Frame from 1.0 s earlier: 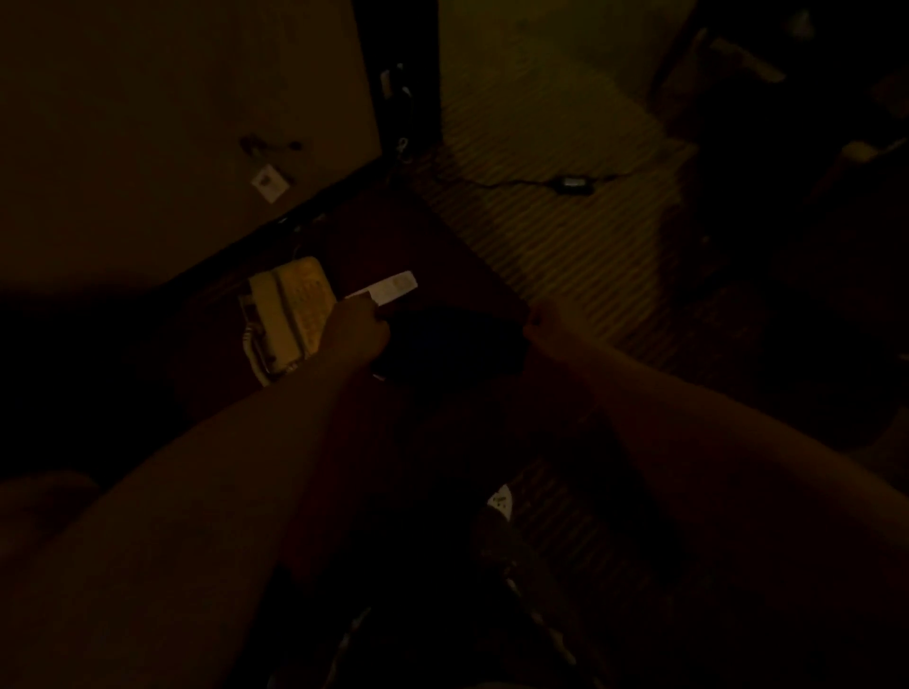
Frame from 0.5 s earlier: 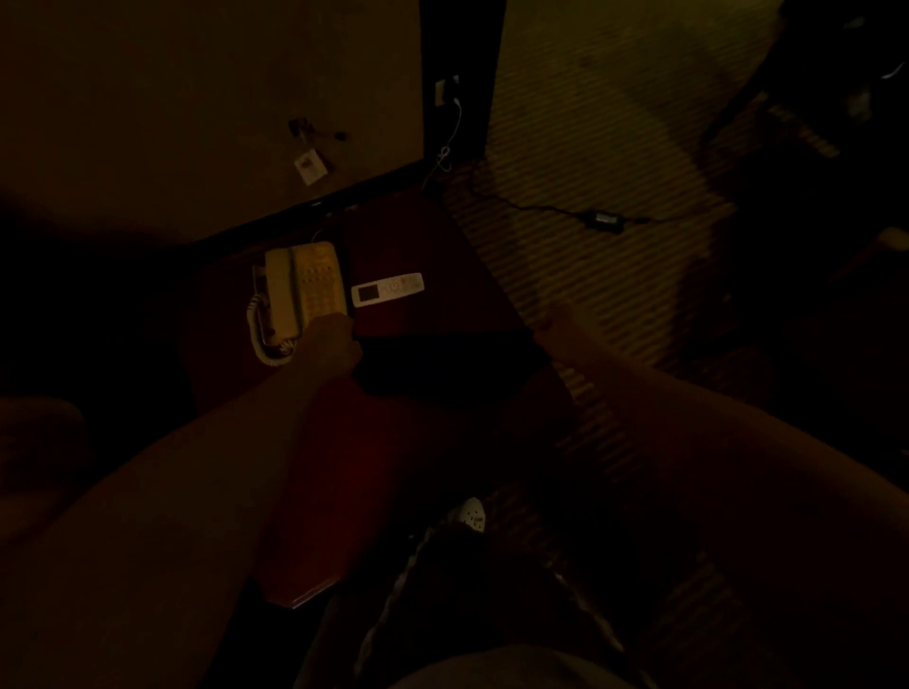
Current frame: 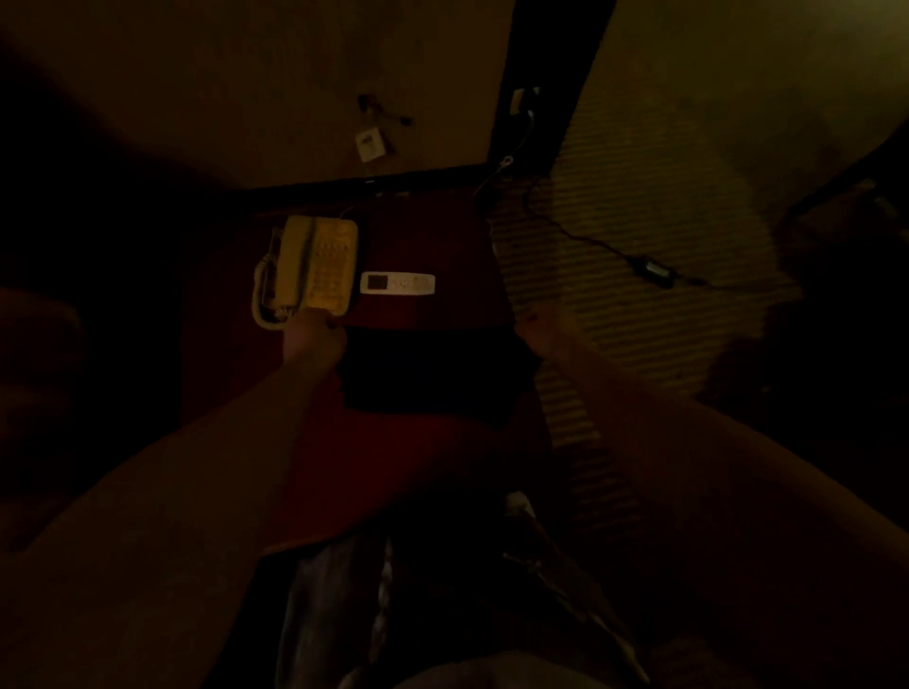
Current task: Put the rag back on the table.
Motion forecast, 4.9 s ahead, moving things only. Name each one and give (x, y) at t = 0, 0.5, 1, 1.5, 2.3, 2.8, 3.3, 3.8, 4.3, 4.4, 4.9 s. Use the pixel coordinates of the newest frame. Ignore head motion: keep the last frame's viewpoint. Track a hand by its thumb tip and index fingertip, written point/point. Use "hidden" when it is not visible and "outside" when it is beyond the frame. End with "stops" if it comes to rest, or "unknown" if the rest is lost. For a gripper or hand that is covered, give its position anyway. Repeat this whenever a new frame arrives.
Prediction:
dark blue rag: (433, 371) (450, 299) (476, 425) (469, 431) (463, 425) (461, 424) (469, 429) (485, 415) (503, 406) stops
left hand: (331, 329)/(329, 326) (343, 317)/(336, 298) (405, 488)/(398, 477) (400, 463)/(396, 458) (382, 403)/(375, 399) (392, 436)/(387, 445) (426, 417)/(431, 416) (471, 439)/(469, 435) (536, 424)/(529, 412) (540, 426)/(530, 407) (461, 430)/(443, 427)
right hand: (521, 326)/(519, 335) (564, 256)/(552, 255) (566, 433)/(558, 431) (538, 425)/(535, 416) (515, 359)/(513, 361) (482, 410)/(474, 413) (410, 384)/(412, 391) (461, 375)/(459, 377) (524, 365)/(525, 360) (527, 364)/(527, 360) (526, 411)/(533, 401)

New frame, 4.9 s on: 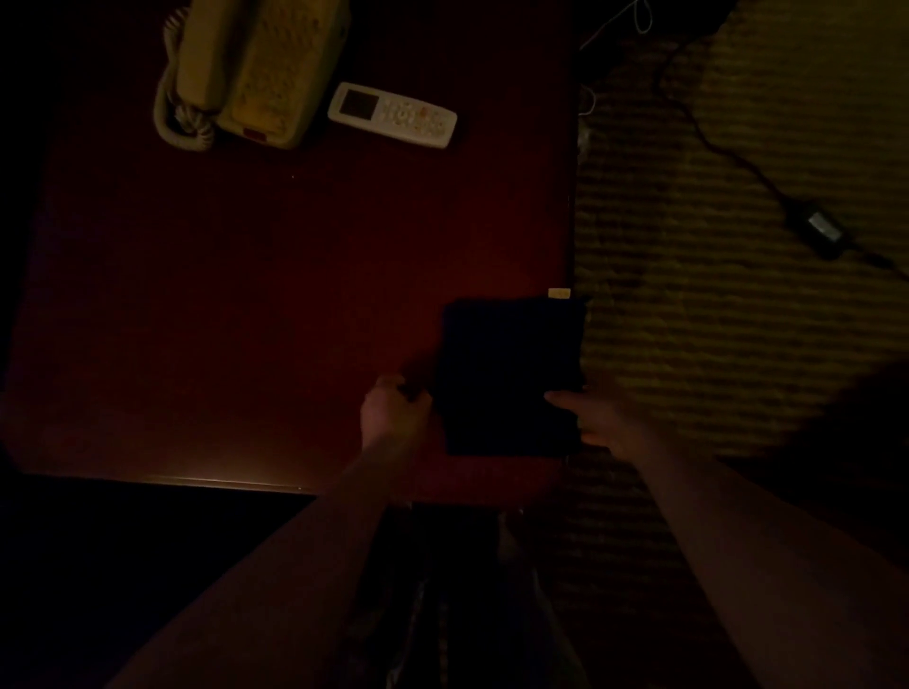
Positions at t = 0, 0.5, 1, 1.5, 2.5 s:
dark blue rag: (511, 375) (511, 375) (494, 330) (488, 413) (490, 427)
left hand: (423, 387)/(401, 373) (445, 413)/(439, 423) (405, 311)/(409, 310) (419, 457)/(413, 452) (407, 503)/(397, 491)
right hand: (541, 389)/(561, 373) (547, 393)/(555, 406) (572, 292)/(584, 294) (541, 461)/(558, 450) (540, 479)/(535, 500)

